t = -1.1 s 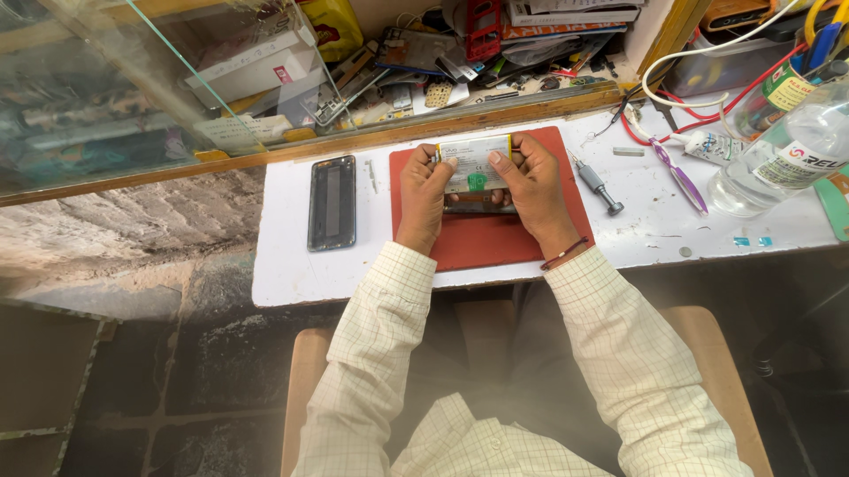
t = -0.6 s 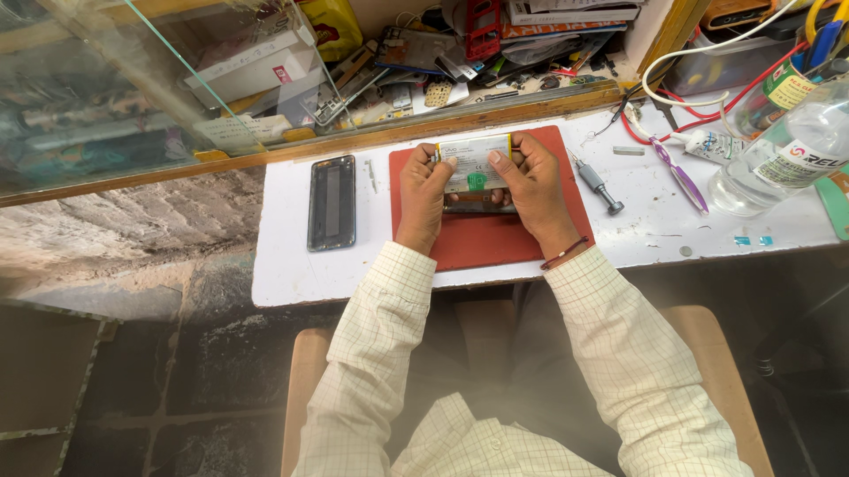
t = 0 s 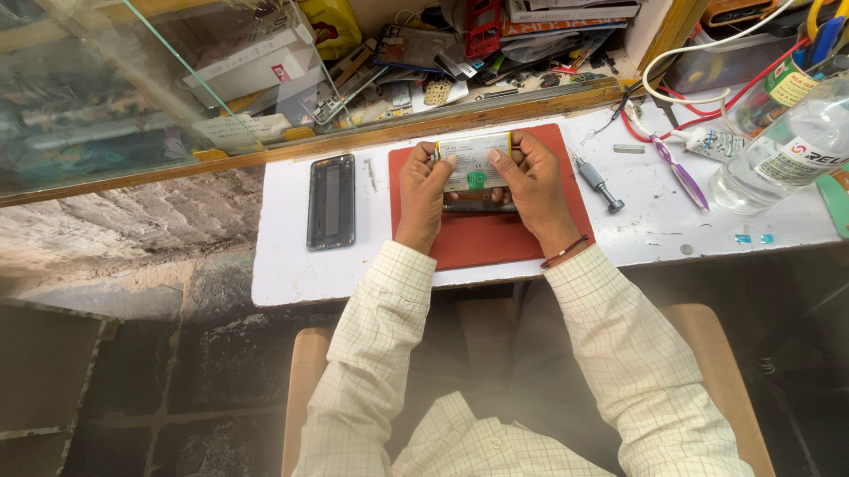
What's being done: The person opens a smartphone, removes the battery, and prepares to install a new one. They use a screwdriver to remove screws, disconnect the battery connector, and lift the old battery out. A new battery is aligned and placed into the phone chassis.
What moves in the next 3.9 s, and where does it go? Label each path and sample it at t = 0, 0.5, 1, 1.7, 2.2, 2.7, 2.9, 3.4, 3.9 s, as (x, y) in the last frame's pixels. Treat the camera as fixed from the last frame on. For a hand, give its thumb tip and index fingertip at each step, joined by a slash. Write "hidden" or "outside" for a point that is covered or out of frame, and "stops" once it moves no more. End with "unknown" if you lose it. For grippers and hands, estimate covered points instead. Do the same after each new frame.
silver phone battery with green sticker: (475, 162) (475, 163) (475, 161) (478, 164) (478, 164) (477, 163) (435, 145) (253, 227) (277, 214)
left hand: (453, 157)/(449, 154) (453, 157)/(449, 153) (454, 158)/(450, 151) (454, 160)/(452, 153) (455, 162)/(453, 155) (456, 161)/(453, 153) (415, 152)/(413, 145) (237, 214)/(238, 194) (273, 200)/(267, 176)
right hand: (492, 151)/(490, 147) (492, 152)/(490, 148) (492, 152)/(491, 146) (493, 153)/(494, 149) (493, 154)/(493, 152) (494, 153)/(493, 149) (507, 145)/(502, 134) (511, 142)/(511, 130) (511, 145)/(511, 133)

